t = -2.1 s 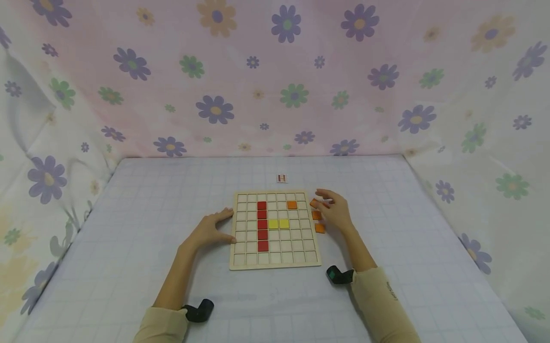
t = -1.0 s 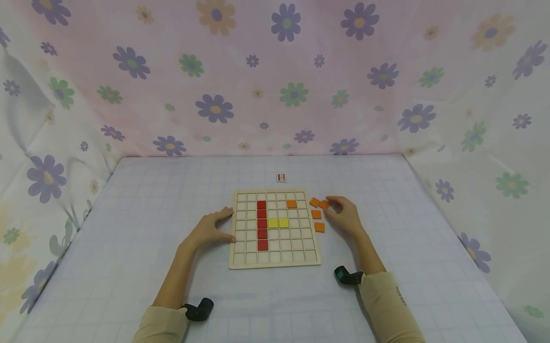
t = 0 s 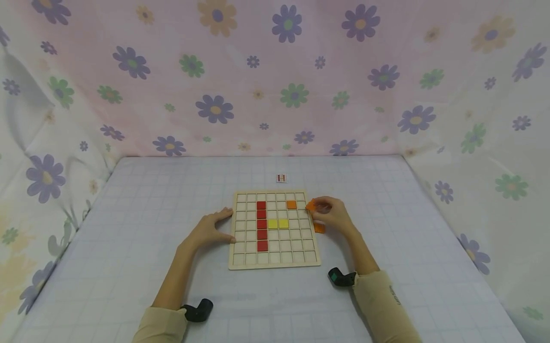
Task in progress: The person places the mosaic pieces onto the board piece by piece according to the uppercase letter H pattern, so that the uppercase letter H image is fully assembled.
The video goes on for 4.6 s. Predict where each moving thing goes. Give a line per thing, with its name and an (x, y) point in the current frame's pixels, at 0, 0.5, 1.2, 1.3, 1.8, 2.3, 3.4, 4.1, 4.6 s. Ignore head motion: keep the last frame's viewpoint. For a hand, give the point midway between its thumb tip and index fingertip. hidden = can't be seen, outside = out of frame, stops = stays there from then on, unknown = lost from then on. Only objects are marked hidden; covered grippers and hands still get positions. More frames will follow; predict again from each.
orange square mosaic tile: (311, 208) (296, 210) (295, 213) stops
right hand: (318, 209) (303, 211) (301, 212) (301, 213) (301, 213) (301, 214) (313, 205) (323, 207) (323, 206)

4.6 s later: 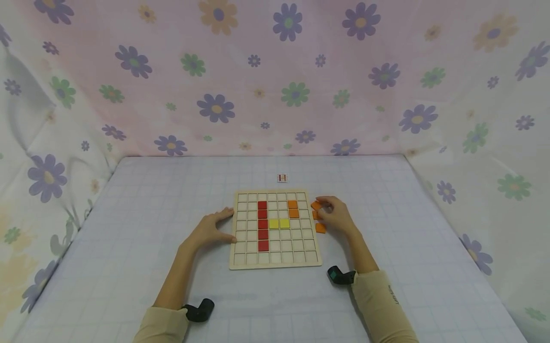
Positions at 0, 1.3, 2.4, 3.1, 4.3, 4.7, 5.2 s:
orange square mosaic tile: (316, 206) (319, 204) (308, 214) (297, 221) stops
right hand: (324, 206) (325, 204) (314, 216) (301, 221) (312, 215) (328, 212) (329, 214)

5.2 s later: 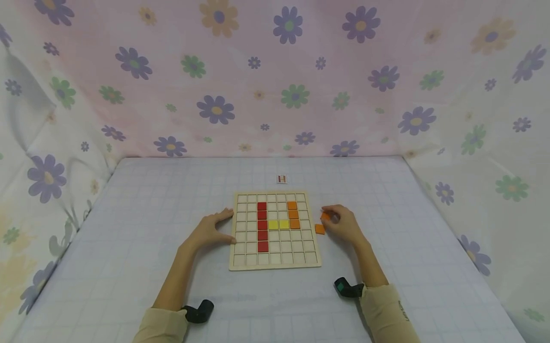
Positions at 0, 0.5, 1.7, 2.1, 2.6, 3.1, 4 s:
orange square mosaic tile: (326, 216) (325, 218) (305, 225) (300, 230) (296, 233) stops
right hand: (328, 215) (331, 218) (312, 227) (306, 232) (302, 232) stops

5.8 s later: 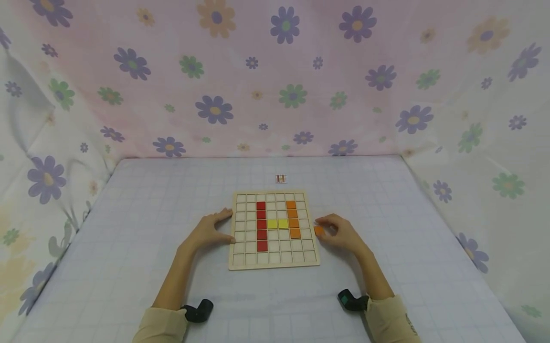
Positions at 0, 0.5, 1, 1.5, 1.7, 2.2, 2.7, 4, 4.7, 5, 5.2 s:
orange square mosaic tile: (319, 231) (320, 228) (321, 227) (315, 228) (307, 230) (297, 236) (296, 241) stops
right hand: (324, 230) (325, 231) (326, 230) (320, 232) (314, 233) (303, 239) (300, 242) stops

